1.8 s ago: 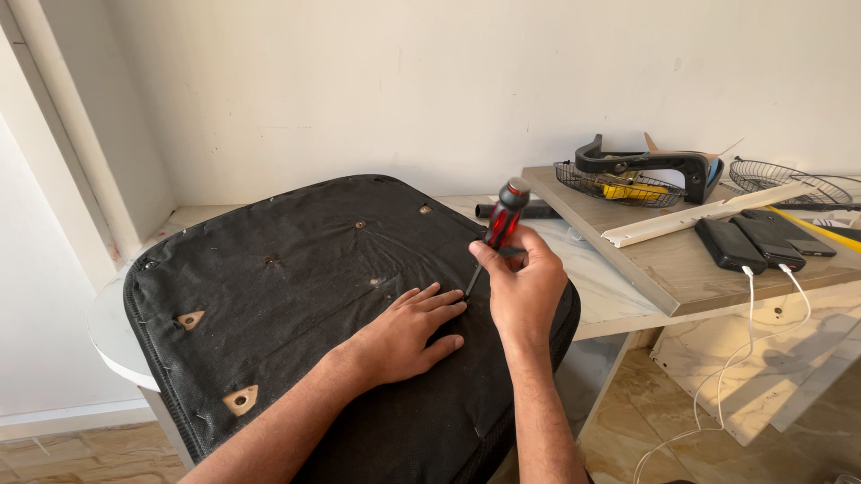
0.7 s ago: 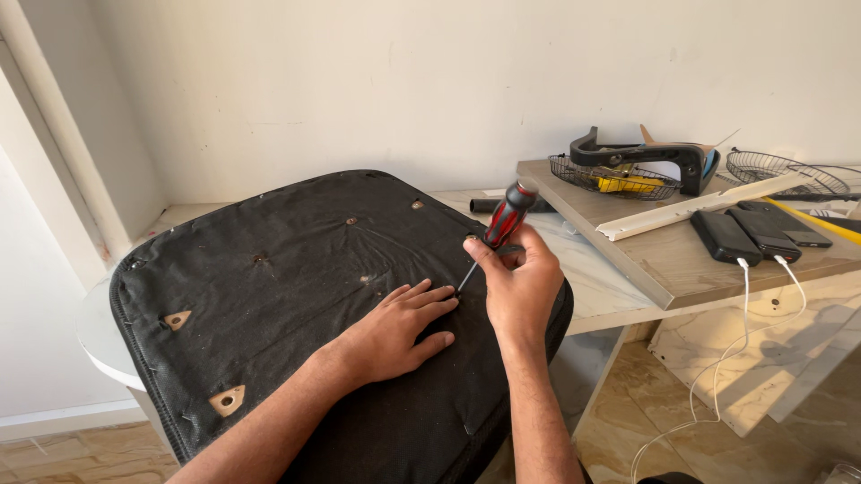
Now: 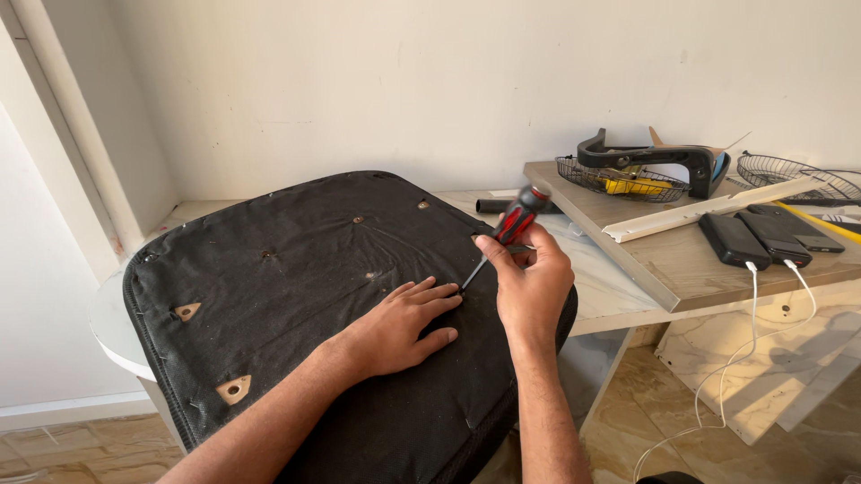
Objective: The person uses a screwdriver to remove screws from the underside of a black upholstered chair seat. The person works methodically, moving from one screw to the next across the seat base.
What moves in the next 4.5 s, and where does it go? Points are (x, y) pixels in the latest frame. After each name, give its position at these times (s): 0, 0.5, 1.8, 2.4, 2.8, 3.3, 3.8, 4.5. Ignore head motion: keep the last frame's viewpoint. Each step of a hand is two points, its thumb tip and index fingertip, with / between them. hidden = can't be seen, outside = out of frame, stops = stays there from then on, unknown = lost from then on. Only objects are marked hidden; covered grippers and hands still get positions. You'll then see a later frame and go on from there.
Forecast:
red and black screwdriver: (513, 225) (503, 215) (504, 220) (498, 214) (498, 212) (503, 213) (506, 217) (516, 217)

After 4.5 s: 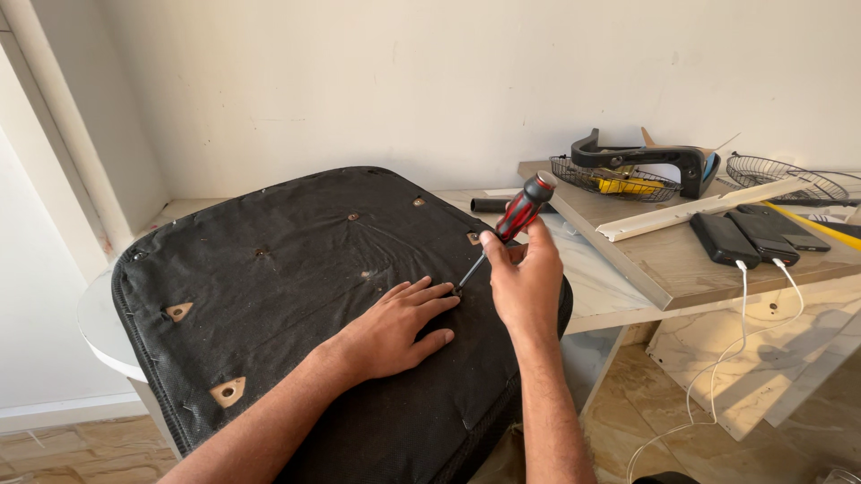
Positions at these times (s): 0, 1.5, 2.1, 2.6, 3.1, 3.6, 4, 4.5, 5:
red and black screwdriver: (515, 218) (504, 212) (528, 223) (524, 218) (538, 236) (533, 230) (528, 229) (536, 231) (524, 228)
right hand: (486, 236)/(503, 213) (483, 236)/(496, 211) (499, 233)/(519, 210) (503, 233)/(516, 220) (508, 238)/(531, 225) (512, 240)/(530, 220) (506, 237)/(524, 224) stops

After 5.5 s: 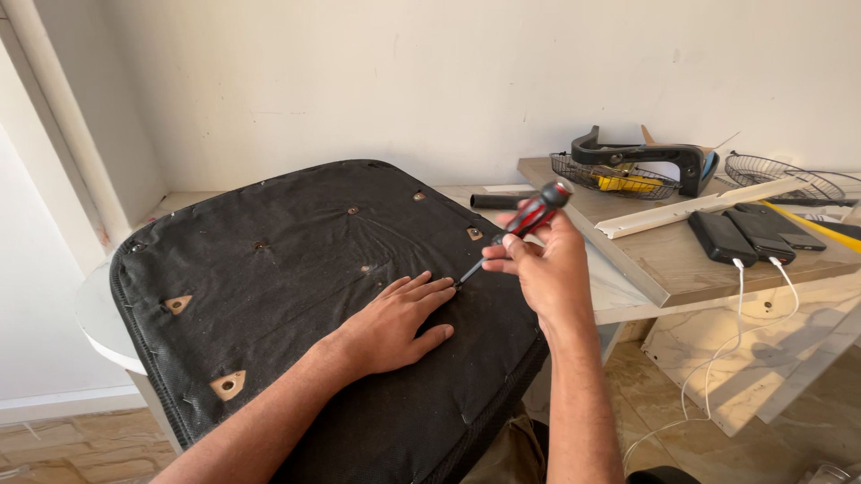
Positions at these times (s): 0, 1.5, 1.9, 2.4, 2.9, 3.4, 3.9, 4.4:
red and black screwdriver: (526, 222) (540, 235) (526, 224) (535, 234) (526, 225) stops
right hand: (500, 231)/(513, 211) (513, 235)/(532, 220) (508, 233)/(519, 217) (510, 233)/(527, 221) (506, 237)/(519, 222) (500, 232)/(515, 216) (506, 233)/(521, 219) (501, 233)/(517, 213)

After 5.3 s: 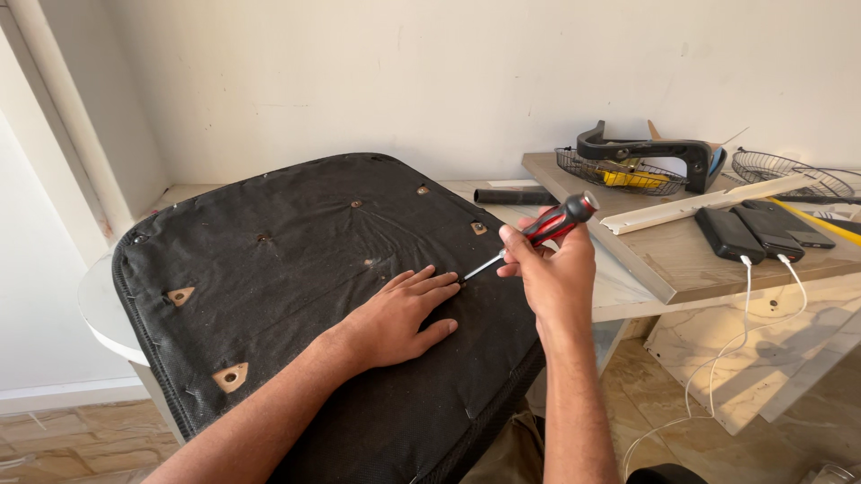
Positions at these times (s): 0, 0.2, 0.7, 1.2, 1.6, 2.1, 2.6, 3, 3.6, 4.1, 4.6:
red and black screwdriver: (541, 230) (532, 220) (537, 220) (528, 220) (536, 227) (529, 222) (535, 222) (528, 218) stops

